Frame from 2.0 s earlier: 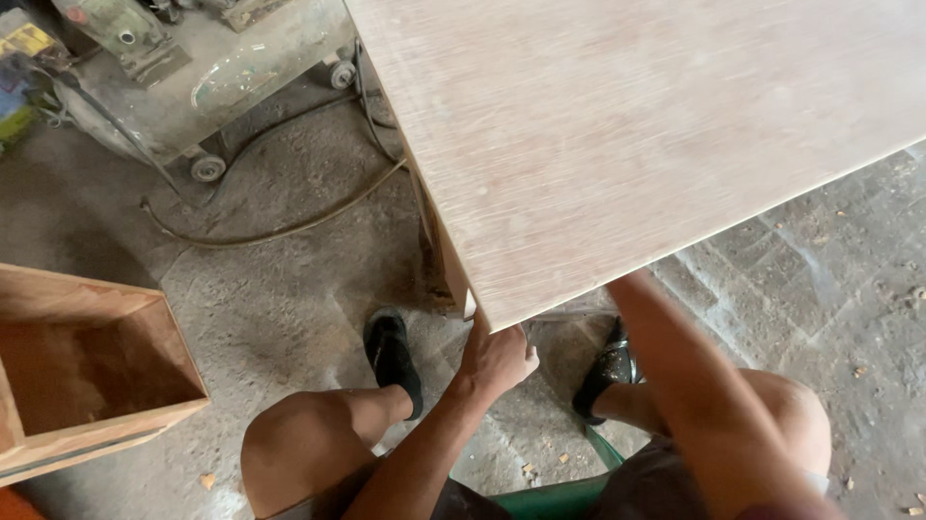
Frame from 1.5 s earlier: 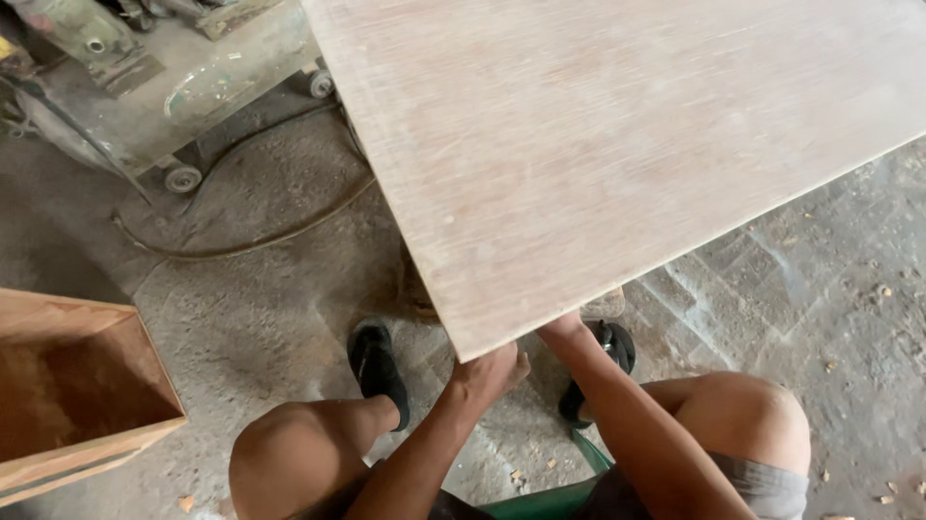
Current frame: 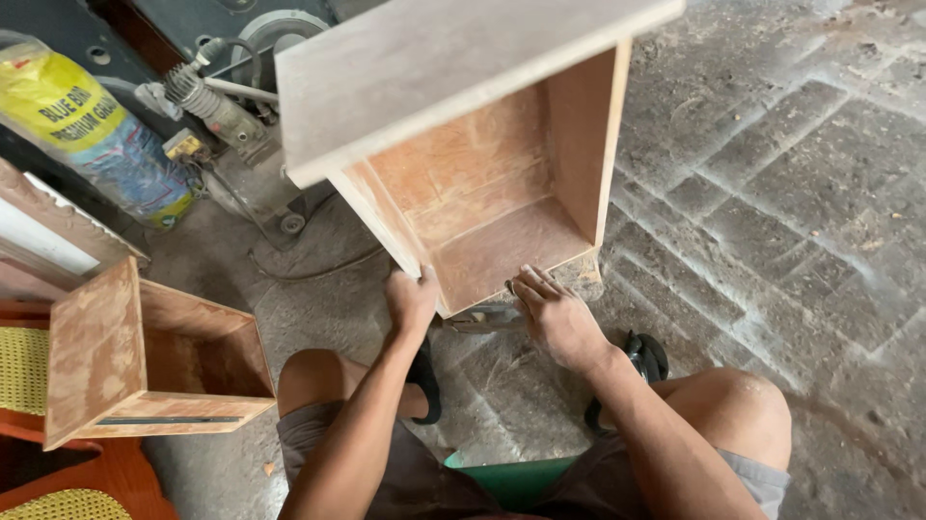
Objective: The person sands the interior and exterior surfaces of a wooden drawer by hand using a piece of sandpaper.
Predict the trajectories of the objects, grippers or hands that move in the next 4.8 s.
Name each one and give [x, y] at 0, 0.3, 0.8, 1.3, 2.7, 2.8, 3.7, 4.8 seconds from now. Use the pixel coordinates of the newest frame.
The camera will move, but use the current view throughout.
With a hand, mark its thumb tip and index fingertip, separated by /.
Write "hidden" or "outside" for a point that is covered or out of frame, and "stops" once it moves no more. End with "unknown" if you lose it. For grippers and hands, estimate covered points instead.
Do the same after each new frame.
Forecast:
pale wooden drawer with metal slide: [470, 159] [454, 154] [489, 171] [511, 172] [494, 177] [512, 181] [461, 188] [409, 223]
folded piece of sandpaper: [514, 286] [583, 219] [590, 186] [526, 159] [541, 246] [493, 269] [484, 272] [360, 273]
left hand: [425, 263]/[421, 267] [413, 261]/[409, 272] [426, 285]/[419, 279] [474, 280]/[475, 273] [416, 290]/[388, 274] [423, 283]/[407, 260] [359, 250]/[364, 259] [349, 296]/[341, 283]
right hand: [520, 303]/[515, 280] [575, 253]/[571, 226] [593, 204]/[595, 196] [534, 160]/[560, 133] [540, 248]/[538, 239] [495, 283]/[486, 277] [481, 292]/[474, 282] [364, 274]/[344, 248]

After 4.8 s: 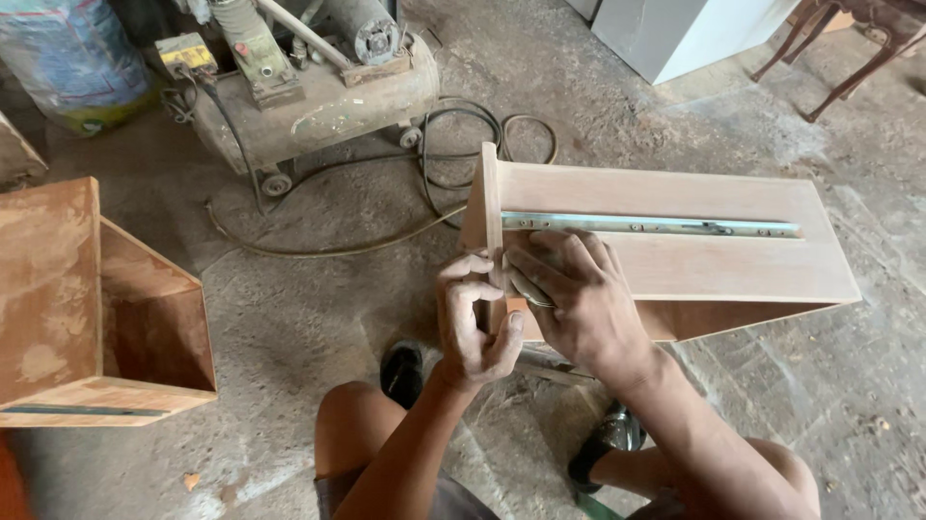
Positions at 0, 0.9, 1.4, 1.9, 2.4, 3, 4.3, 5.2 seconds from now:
pale wooden drawer with metal slide: [644, 260] [641, 260] [655, 269] [666, 264] [658, 261] [663, 256] [660, 260] [664, 234]
folded piece of sandpaper: [528, 287] [524, 281] [526, 246] [569, 244] [521, 262] [527, 252] [525, 251] [884, 230]
left hand: [517, 312]/[494, 291] [511, 314]/[487, 286] [517, 310]/[496, 289] [516, 307]/[495, 290] [513, 309]/[503, 298] [503, 304]/[498, 297] [497, 297]/[495, 290] [682, 285]/[674, 173]
right hand: [529, 289]/[519, 254] [516, 287]/[515, 267] [537, 259]/[534, 263] [549, 255]/[544, 257] [512, 271]/[509, 250] [520, 276]/[523, 270] [529, 256]/[532, 248] [848, 234]/[833, 239]

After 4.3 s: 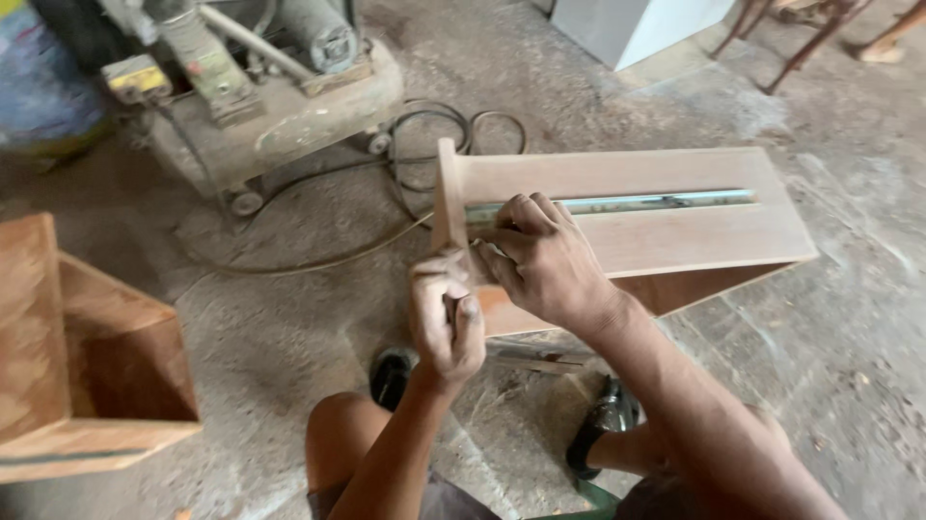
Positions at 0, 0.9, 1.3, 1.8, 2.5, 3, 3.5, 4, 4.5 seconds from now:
pale wooden drawer with metal slide: [615, 240] [619, 215] [587, 218] [592, 221] [591, 224] [588, 228] [585, 234] [578, 237] [629, 221]
folded piece of sandpaper: [489, 247] [815, 190] [738, 202] [624, 243] [805, 139] [815, 152] [753, 135] [796, 173] [696, 292]
left hand: [466, 294]/[464, 288] [642, 263]/[621, 157] [630, 257]/[591, 177] [640, 256]/[595, 181] [640, 265]/[598, 191] [639, 264]/[596, 192] [638, 273]/[589, 201] [630, 271]/[586, 198] [609, 281]/[614, 236]
right hand: [493, 251]/[495, 243] [785, 198]/[772, 204] [724, 215]/[712, 209] [664, 241]/[662, 234] [777, 168]/[746, 159] [787, 175]/[766, 165] [743, 153]/[717, 146] [810, 191]/[777, 177] [709, 309]/[700, 289]

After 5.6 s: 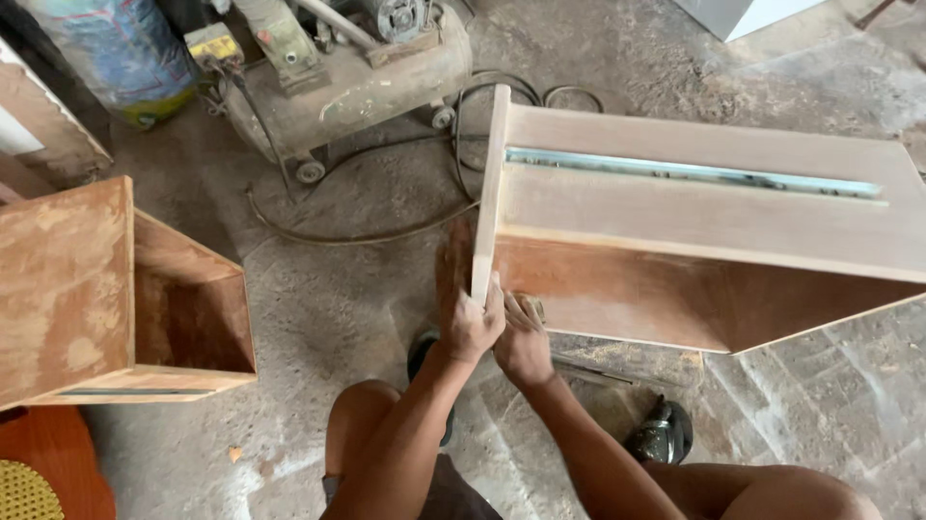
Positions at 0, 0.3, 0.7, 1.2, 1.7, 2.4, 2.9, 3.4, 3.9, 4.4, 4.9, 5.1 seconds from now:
pale wooden drawer with metal slide: [687, 231] [654, 215] [626, 220] [614, 218] [618, 212] [639, 211] [640, 211] [629, 213] [603, 202] [597, 204] [608, 211] [607, 216]
folded piece of sandpaper: [530, 308] [626, 309] [618, 324] [608, 314] [578, 320] [592, 312] [636, 318] [635, 314] hidden hidden hidden hidden
left hand: [489, 279]/[468, 239] [488, 268]/[459, 230] [489, 258]/[478, 236] [495, 251]/[498, 250] [502, 255]/[507, 254] [495, 261]/[501, 259] [495, 260]/[499, 256] [495, 260]/[502, 260] [499, 248]/[506, 250] [499, 254]/[505, 250] [500, 258]/[505, 258] [500, 258]/[505, 259]
right hand: [512, 331]/[500, 308] [602, 320]/[588, 304] [596, 331]/[576, 316] [565, 326]/[551, 313] [559, 340]/[546, 319] [566, 327]/[547, 309] [623, 332]/[602, 319] [594, 314]/[586, 298] [597, 301]/[596, 282] [581, 292]/[590, 269] [584, 285]/[594, 257] [555, 278]/[567, 254]

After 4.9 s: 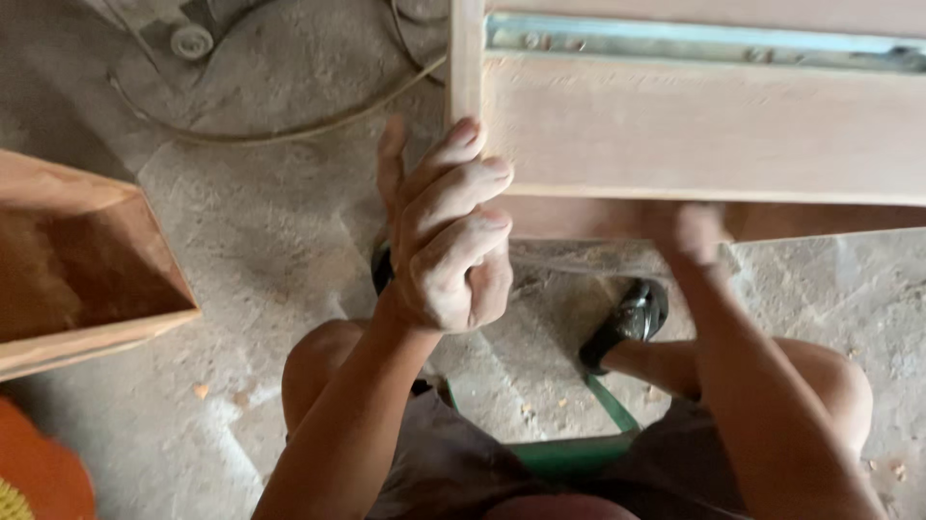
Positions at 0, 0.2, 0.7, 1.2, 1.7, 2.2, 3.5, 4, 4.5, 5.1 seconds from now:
pale wooden drawer with metal slide: [694, 130] [691, 136] [713, 163] [720, 124] [717, 106] [718, 125] [730, 128] [713, 125] [728, 123] [727, 96]
left hand: [482, 202]/[494, 219] [481, 202]/[495, 220] [487, 203]/[494, 217] [495, 189]/[497, 201] [495, 208]/[495, 202] [490, 181]/[497, 189] [488, 174]/[498, 183] [505, 172]/[514, 176] [503, 176]/[512, 177] [502, 165]/[520, 162]
right hand: [582, 179]/[599, 139] [545, 171]/[561, 134] [509, 210]/[510, 182] [469, 175]/[478, 138] [469, 196]/[471, 161] [465, 167]/[468, 144] [521, 162]/[529, 130] [531, 185]/[551, 153] [460, 201]/[462, 164] [488, 239]/[489, 214]

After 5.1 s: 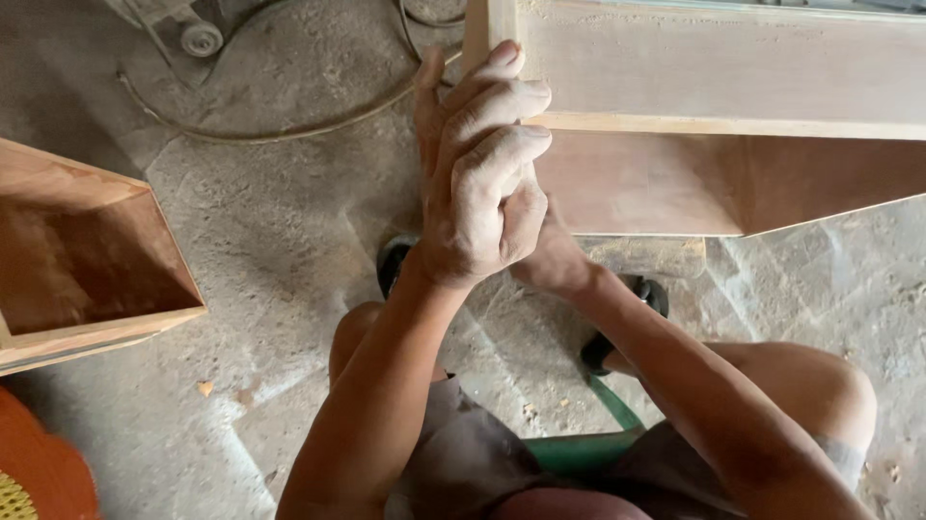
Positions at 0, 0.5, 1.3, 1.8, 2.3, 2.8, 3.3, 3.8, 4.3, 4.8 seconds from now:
pale wooden drawer with metal slide: [709, 94] [730, 118] [729, 158] [729, 158] [577, 106] [564, 96] [567, 93] [557, 93] [802, 131] [808, 92]
folded piece of sandpaper: hidden hidden [529, 323] [612, 365] [539, 214] [606, 213] [627, 220] [607, 211] [561, 231] [571, 205]
left hand: [516, 158]/[533, 150] [521, 166]/[533, 159] [513, 217]/[476, 198] [621, 381]/[607, 367] [567, 237]/[571, 219] [594, 237]/[603, 221] [603, 235]/[615, 212] [597, 239]/[605, 221] [563, 260]/[574, 235] [575, 233]/[595, 210]
right hand: [494, 250]/[495, 226] [485, 182]/[498, 174] [522, 319]/[535, 317] [642, 372]/[653, 365] [675, 209]/[691, 226] [686, 201]/[681, 211] [682, 206]/[678, 214] [671, 211]/[672, 226] [882, 179]/[919, 130] [889, 163]/outside

